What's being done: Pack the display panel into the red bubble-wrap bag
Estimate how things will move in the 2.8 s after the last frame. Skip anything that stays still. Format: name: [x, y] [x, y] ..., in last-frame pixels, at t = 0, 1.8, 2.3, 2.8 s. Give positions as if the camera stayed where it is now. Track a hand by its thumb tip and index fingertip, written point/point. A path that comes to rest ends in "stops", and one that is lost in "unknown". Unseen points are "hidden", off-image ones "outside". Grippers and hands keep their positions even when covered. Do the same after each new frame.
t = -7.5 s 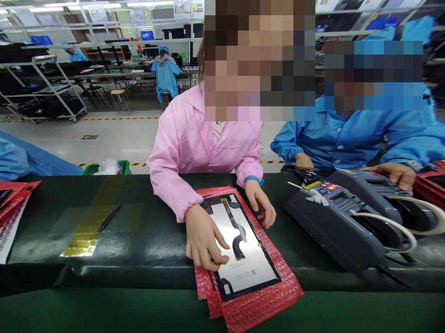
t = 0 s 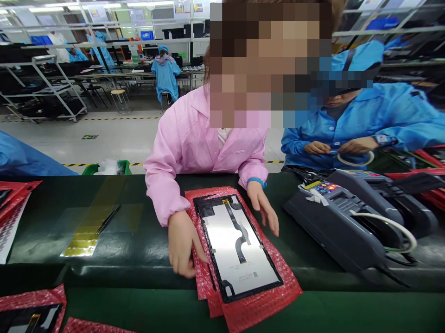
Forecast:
display panel with flex cable: [235, 244] [239, 232] [232, 248] [225, 266]
red bubble-wrap bag: [243, 265] [243, 253] [230, 297] [230, 297]
display panel with flex cable: hidden hidden [284, 286] [255, 224]
red bubble-wrap bag: [94, 327] [158, 321] [336, 277] [275, 253]
left hand: [188, 249]/[184, 241] [252, 226]/[256, 242] unknown

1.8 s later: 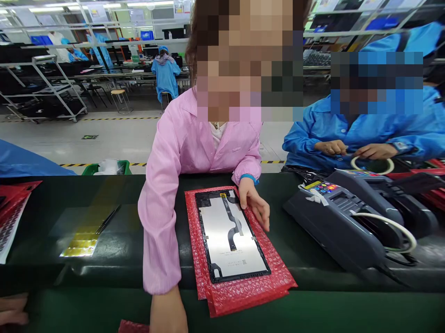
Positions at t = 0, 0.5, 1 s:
display panel with flex cable: [229, 233] [222, 250] [214, 268]
red bubble-wrap bag: [236, 254] [222, 299] [222, 299]
display panel with flex cable: hidden [278, 288] [249, 225]
red bubble-wrap bag: [138, 327] [327, 281] [264, 255]
right hand: [248, 209]/[259, 225] [232, 204]/[238, 209] [252, 208]/[252, 211]

